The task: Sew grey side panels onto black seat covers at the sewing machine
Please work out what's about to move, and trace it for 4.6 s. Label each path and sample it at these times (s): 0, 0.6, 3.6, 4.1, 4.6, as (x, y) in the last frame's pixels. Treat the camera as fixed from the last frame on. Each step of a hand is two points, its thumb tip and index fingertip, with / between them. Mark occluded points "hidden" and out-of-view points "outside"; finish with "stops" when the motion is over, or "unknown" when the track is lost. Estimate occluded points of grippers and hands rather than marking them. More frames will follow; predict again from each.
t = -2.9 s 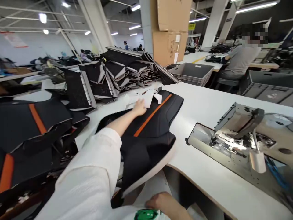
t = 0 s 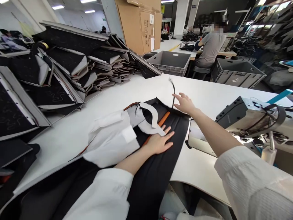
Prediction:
black seat cover with orange stripe: (144, 159) (155, 160) (162, 209) (136, 201) (151, 185)
grey side panel: hidden hidden (164, 130) (175, 158) (181, 172)
left hand: (173, 146)/(175, 134) (186, 138)/(183, 128) unknown
right hand: (175, 105)/(175, 96) (173, 112)/(177, 108) (190, 151)/(184, 165) (192, 161)/(177, 162) (188, 173)/(179, 168)

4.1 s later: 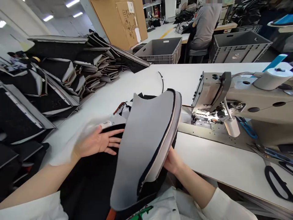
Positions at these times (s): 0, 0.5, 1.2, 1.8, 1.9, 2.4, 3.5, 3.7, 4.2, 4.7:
black seat cover with orange stripe: (103, 174) (113, 162) (151, 114) (154, 113) (153, 112) (158, 120) (165, 120) stops
grey side panel: (146, 141) (148, 151) (157, 147) (158, 152) (158, 152) (160, 164) (168, 164) (168, 163) (170, 163) (170, 168)
left hand: (120, 135)/(128, 131) (150, 114)/(155, 103) (173, 112)/(177, 105) (171, 114)/(179, 109) (172, 115)/(179, 110) (185, 130)/(185, 121) (192, 129)/(194, 121) (192, 128)/(194, 120) (194, 128)/(195, 122) (187, 130)/(192, 127)
right hand: (160, 141)/(151, 144) (157, 152)/(155, 149) (166, 158)/(161, 157) (172, 170)/(167, 164) (172, 169)/(167, 163) (177, 170)/(171, 166) (182, 176)/(176, 174) (183, 176)/(177, 173) (186, 174)/(181, 172) (187, 175)/(182, 179)

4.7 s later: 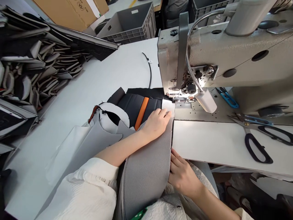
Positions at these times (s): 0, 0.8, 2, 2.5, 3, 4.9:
black seat cover with orange stripe: (136, 113) (138, 102) (139, 104) (139, 103) (140, 102) (149, 97)
grey side panel: (147, 166) (150, 152) (152, 152) (152, 152) (153, 149) (161, 135)
left hand: (164, 117)/(171, 113) (168, 115)/(172, 104) (169, 113)/(172, 105) (169, 116)/(172, 108) (170, 110)/(172, 105) (171, 108)/(184, 98)
right hand: (167, 168)/(164, 172) (173, 134)/(174, 136) (174, 128)/(173, 125) (176, 130)/(177, 133) (178, 123)/(172, 121) outside

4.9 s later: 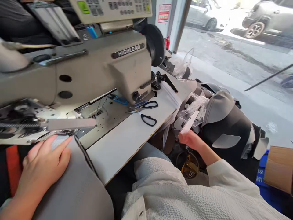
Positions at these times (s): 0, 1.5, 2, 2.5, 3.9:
black seat cover with orange stripe: (11, 168) hidden outside outside outside
grey side panel: (73, 189) outside (25, 213) outside outside
white plastic strip: (189, 123) (110, 191) (104, 178) (101, 180) (94, 181)
left hand: (69, 148)/(72, 130) outside (60, 203)/(79, 175) (69, 155)/(69, 142) (70, 154)/(71, 143)
right hand: (177, 133)/(180, 142) (99, 193)/(84, 167) (88, 172)/(78, 162) (92, 186)/(81, 169) (90, 175)/(87, 175)

